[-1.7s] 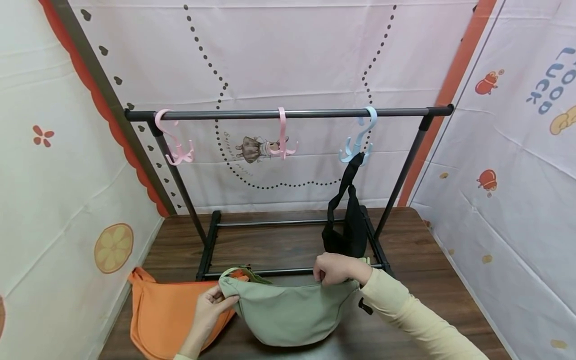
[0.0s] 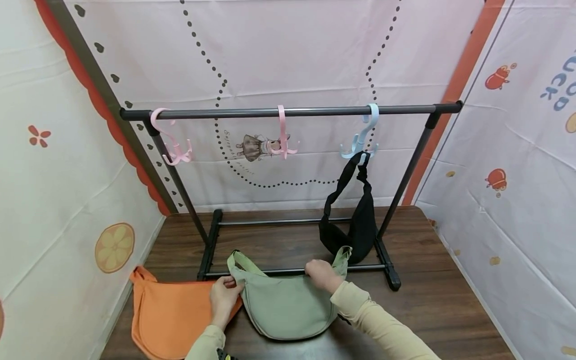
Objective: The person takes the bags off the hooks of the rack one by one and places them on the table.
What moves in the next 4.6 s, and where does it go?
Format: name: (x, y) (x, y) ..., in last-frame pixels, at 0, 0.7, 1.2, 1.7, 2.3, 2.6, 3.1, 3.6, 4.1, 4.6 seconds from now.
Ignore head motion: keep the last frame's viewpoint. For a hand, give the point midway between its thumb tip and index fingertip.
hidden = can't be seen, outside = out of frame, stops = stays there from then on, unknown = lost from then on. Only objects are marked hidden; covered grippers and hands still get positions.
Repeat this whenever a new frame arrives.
left hand: (233, 283) (230, 280) (234, 254) (272, 224) (311, 188) (334, 154) (357, 130) (371, 116) stops
right hand: (309, 277) (306, 278) (305, 271) (314, 259) (327, 252) (331, 248) (336, 247) (331, 250) (333, 248) (352, 216)

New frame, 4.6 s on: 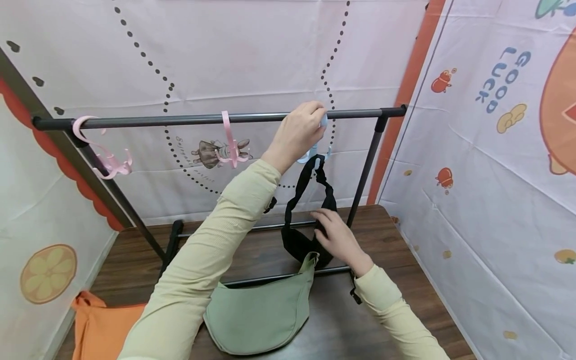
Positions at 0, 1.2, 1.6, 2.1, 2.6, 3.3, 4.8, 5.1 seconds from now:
black shoulder bag: (314, 245) (316, 239) (315, 239) (318, 242) (317, 241) (314, 244) (314, 251) (314, 259)
left hand: (320, 118) (321, 119) (319, 119) (320, 120) (320, 119) (320, 118) (284, 246) (278, 246)
right hand: (310, 222) (320, 163) (322, 163) (335, 147) (333, 133) (339, 124) (340, 119) (347, 122)

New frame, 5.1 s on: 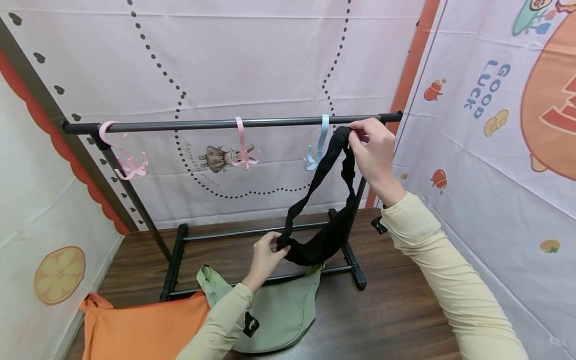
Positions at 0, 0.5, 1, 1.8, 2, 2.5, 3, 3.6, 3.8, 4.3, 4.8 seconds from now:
black shoulder bag: (324, 245) (321, 253) (309, 263) (306, 272) (302, 268) (296, 270) (297, 270) (329, 284) (344, 285) (363, 299) (366, 303)
left hand: (284, 244) (274, 236) (267, 234) (265, 230) (263, 228) (259, 227) (260, 231) (288, 246) (297, 250) (310, 268) (317, 278)
right hand: (349, 126) (362, 139) (359, 171) (345, 207) (336, 220) (320, 260) (327, 264) (364, 267) (377, 268) (396, 277) (396, 277)

